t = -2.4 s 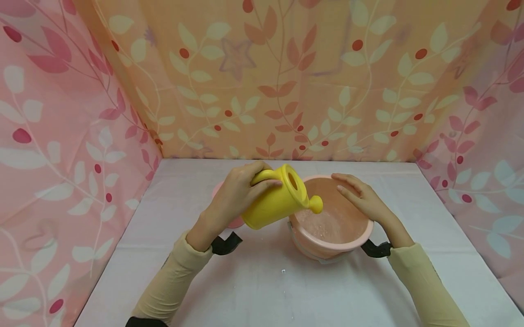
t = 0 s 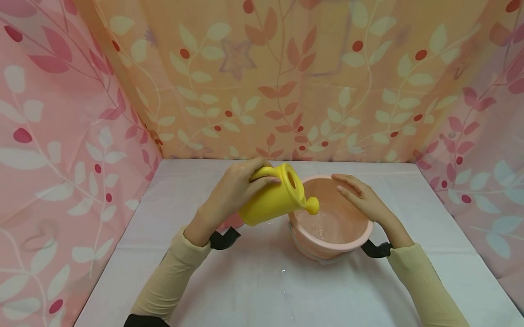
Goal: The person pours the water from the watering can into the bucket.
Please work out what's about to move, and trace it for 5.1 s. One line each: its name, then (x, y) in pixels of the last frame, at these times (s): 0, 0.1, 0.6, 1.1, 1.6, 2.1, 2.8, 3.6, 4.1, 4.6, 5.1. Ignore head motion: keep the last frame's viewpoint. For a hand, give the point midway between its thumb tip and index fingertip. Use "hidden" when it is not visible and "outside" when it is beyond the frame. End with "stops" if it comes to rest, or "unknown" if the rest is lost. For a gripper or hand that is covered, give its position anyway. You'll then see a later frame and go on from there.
left hand: (275, 181) (275, 181) (276, 180) (276, 179) (276, 179) (277, 179) (278, 178) (280, 178) (284, 179) (287, 180) (289, 179)

